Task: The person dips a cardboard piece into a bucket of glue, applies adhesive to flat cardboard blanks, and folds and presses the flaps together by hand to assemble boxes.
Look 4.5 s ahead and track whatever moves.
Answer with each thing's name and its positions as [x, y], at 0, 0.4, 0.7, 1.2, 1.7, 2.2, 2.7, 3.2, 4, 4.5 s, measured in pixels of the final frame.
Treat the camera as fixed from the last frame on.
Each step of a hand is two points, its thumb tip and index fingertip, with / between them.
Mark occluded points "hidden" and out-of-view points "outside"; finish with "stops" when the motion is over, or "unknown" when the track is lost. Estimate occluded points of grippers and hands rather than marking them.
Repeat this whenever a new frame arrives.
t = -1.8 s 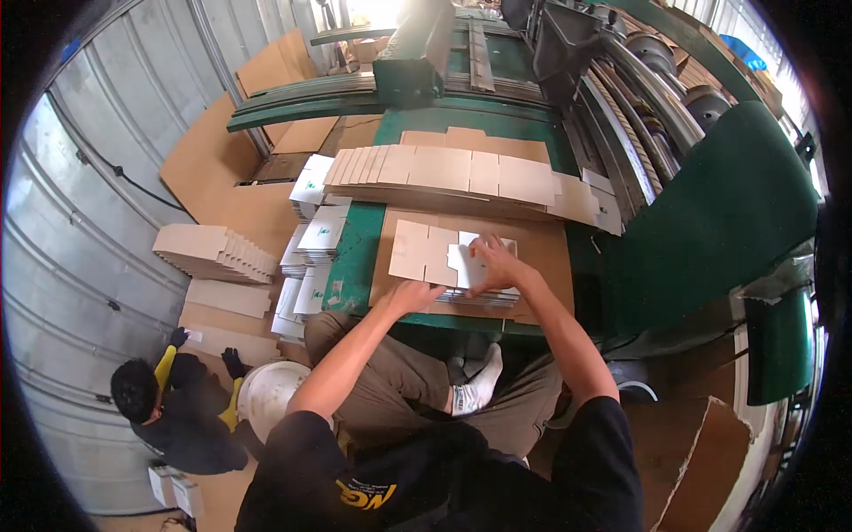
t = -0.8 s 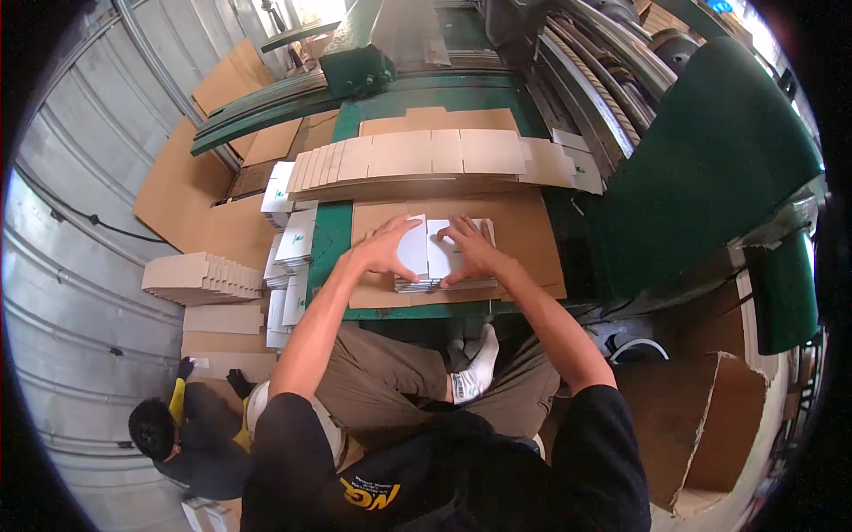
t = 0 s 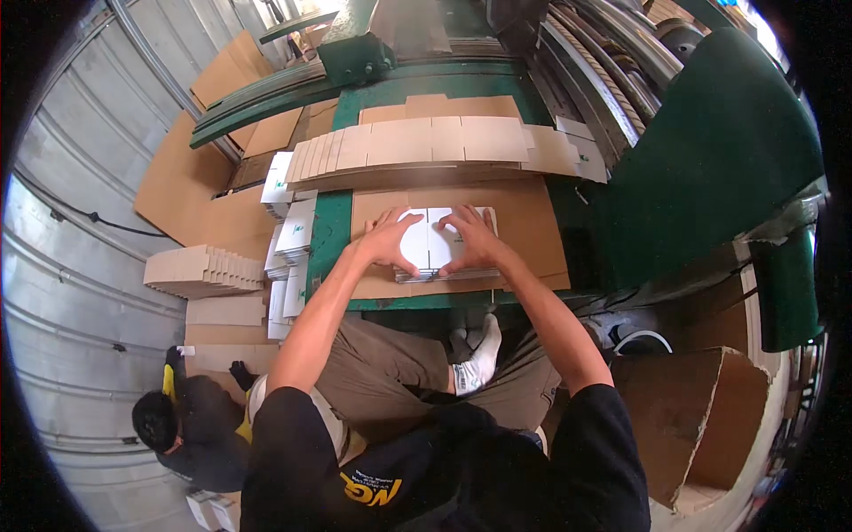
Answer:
white and brown box blank: [447, 140] [447, 140] [447, 140] [446, 138] [462, 134] [434, 237] [431, 230] [442, 235] stops
left hand: [413, 280]/[419, 217] [413, 281]/[420, 217] [417, 277]/[418, 219] [419, 256]/[419, 230] [419, 258]/[420, 229] [413, 263]/[414, 257] [417, 268]/[416, 258] [406, 269]/[393, 235] [417, 274]/[426, 216] [418, 277]/[427, 216]
right hand: [445, 277]/[441, 227] [447, 283]/[427, 230] [441, 284]/[425, 257] [495, 153]/[520, 150] [541, 149]/[553, 142] [454, 277]/[449, 239] [450, 268]/[438, 223] [449, 276]/[439, 226] [449, 277]/[440, 227] [447, 280]/[429, 231]

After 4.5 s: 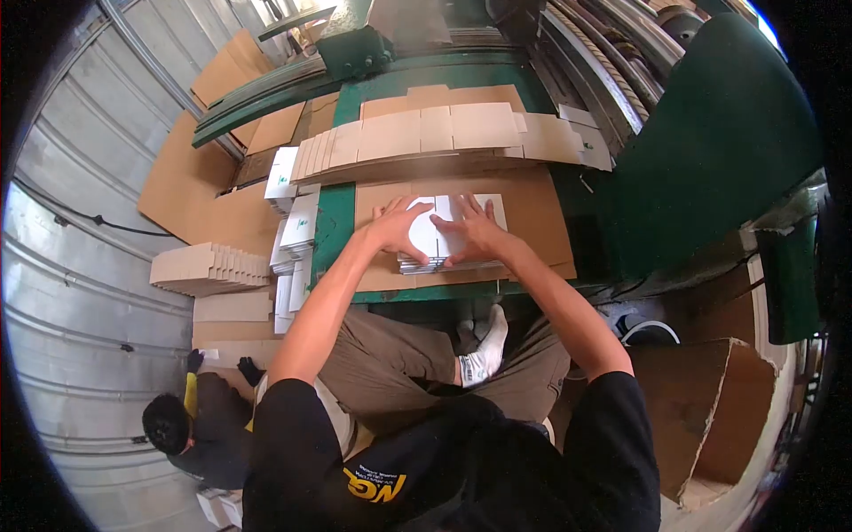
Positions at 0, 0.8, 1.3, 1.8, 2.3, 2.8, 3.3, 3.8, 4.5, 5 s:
white and brown box blank: [437, 129] [437, 129] [437, 129] [437, 129] [463, 124] [438, 220] [435, 220] [452, 221] stops
left hand: [422, 268]/[430, 207] [427, 248]/[425, 214] [428, 250]/[426, 214] [428, 249]/[428, 217] [427, 247]/[424, 212] [425, 254]/[423, 235] [423, 255]/[418, 236] [425, 248]/[415, 199] [420, 262]/[425, 204] [420, 265]/[429, 203]
right hand: [451, 271]/[433, 222] [451, 262]/[444, 214] [453, 266]/[446, 211] [475, 158]/[496, 144] [543, 134]/[550, 123] [460, 262]/[452, 219] [455, 263]/[437, 207] [455, 265]/[440, 206] [452, 262]/[445, 204] [454, 269]/[434, 214]

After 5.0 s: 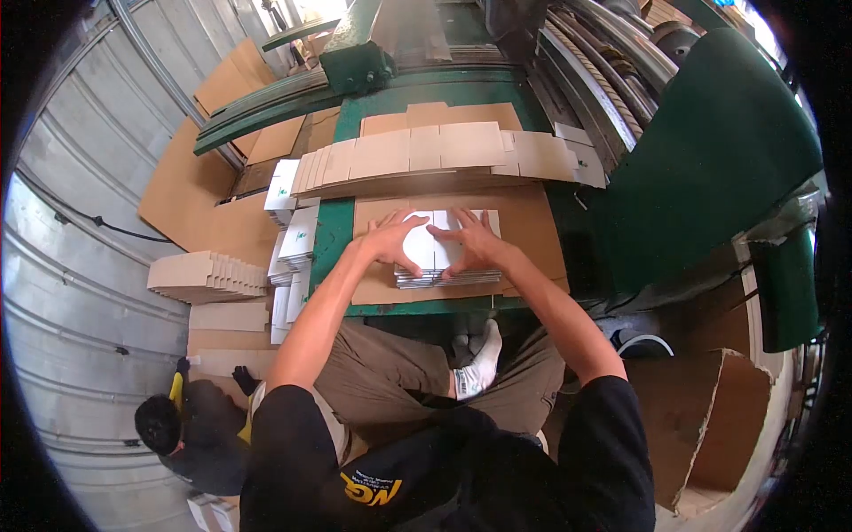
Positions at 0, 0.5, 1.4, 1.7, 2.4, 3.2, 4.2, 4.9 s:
white and brown box blank: [426, 148] [426, 148] [439, 154] [437, 227] [434, 234] [450, 238] stops
left hand: [417, 280]/[426, 219] [427, 258]/[429, 230] [424, 255]/[425, 230] [427, 265]/[425, 253] [425, 269]/[429, 256] [428, 272]/[432, 213] [427, 276]/[427, 213] [432, 257]/[429, 209]
right hand: [450, 283]/[431, 230] [445, 279]/[438, 248] [541, 157]/[550, 150] [476, 251]/[471, 216] [457, 275]/[445, 224] [456, 279]/[444, 227] [455, 282]/[433, 227] [447, 279]/[436, 263]

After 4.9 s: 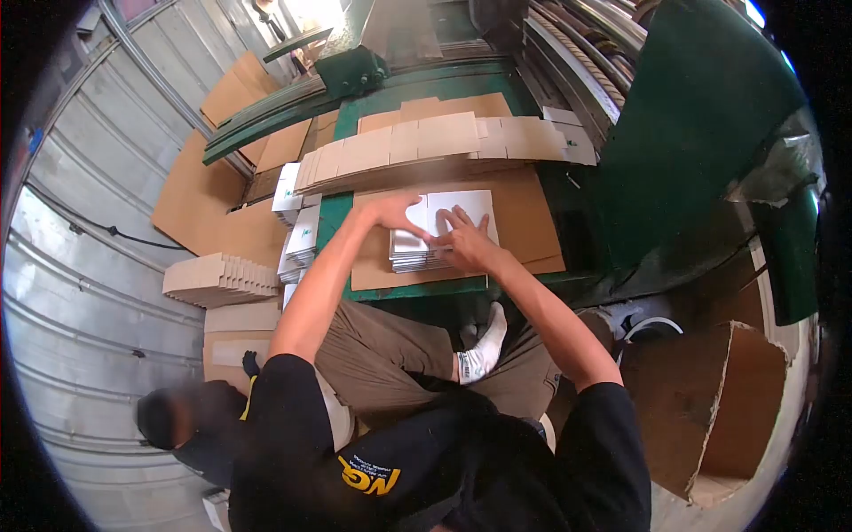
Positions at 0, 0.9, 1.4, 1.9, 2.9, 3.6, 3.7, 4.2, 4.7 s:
stack of folded white boxes: [442, 241] [442, 241] [441, 229] [443, 224] [434, 208] [381, 238] [370, 238] [275, 229] [249, 246]
left hand: [422, 239]/[420, 195] [465, 197]/[460, 185] [406, 186]/[389, 178] [401, 225]/[391, 210] [407, 251]/[398, 220] [343, 269]/[342, 231] [332, 269]/[330, 231] [250, 259]/[264, 236] [239, 251]/[241, 249]
right hand: [438, 260]/[427, 245] [448, 246]/[456, 231] [467, 228]/[504, 196] [454, 227]/[467, 205] [468, 220]/[445, 212] [400, 270]/[411, 228] [389, 268]/[398, 230] [298, 234]/[320, 198] [365, 290]/[360, 270]

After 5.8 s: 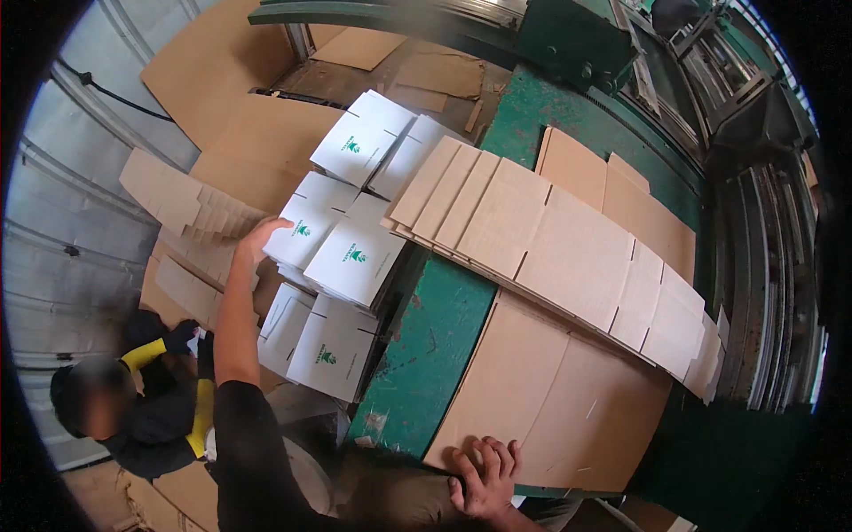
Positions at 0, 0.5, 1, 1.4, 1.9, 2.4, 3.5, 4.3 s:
bunch of flat brown cardboard blanks: [546, 243] [546, 243] [546, 243] [546, 243] [546, 243] [546, 243] [557, 223] [563, 229]
left hand: [291, 223]/[297, 225] [276, 207]/[293, 218] [243, 231]/[251, 234] [323, 467]/[318, 452] outside outside [395, 237]/[390, 198] [465, 259]/[455, 262]
right hand: [449, 481]/[457, 455] [450, 480]/[457, 455] [453, 483]/[460, 459] [459, 493]/[468, 475] outside unknown

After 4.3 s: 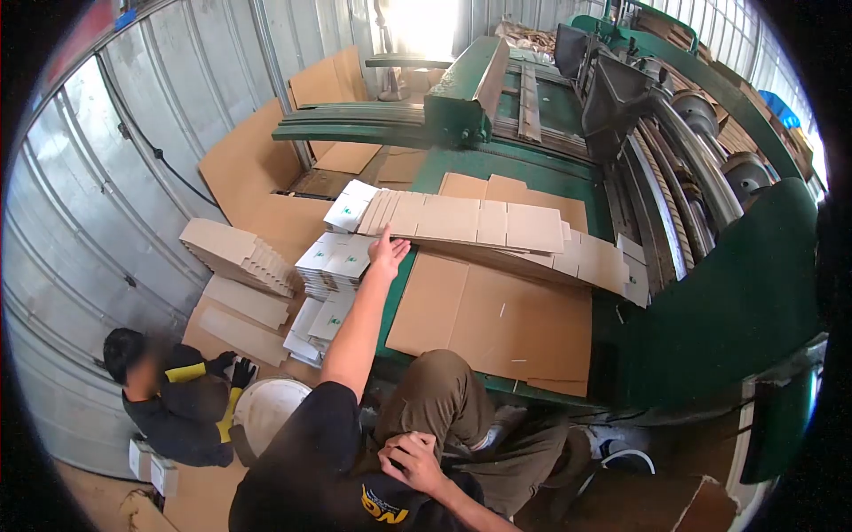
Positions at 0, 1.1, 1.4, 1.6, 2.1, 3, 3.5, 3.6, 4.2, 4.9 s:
bunch of flat brown cardboard blanks: [461, 221] [445, 263] [464, 278] [466, 292] [468, 295] [471, 291] stops
left hand: [389, 224]/[392, 236] [385, 285]/[380, 272] [375, 320]/[371, 316] [377, 324]/[373, 320] [385, 300]/[380, 285] [449, 272]/[442, 274] stops
right hand: [384, 461]/[384, 453] [470, 272]/[462, 240] [475, 287]/[452, 264] [470, 298]/[451, 277] [466, 294]/[454, 274] [479, 309]/[472, 285] [470, 291]/[469, 279] [469, 290]/[467, 278] [467, 294]/[468, 280] [459, 297]/[463, 282]

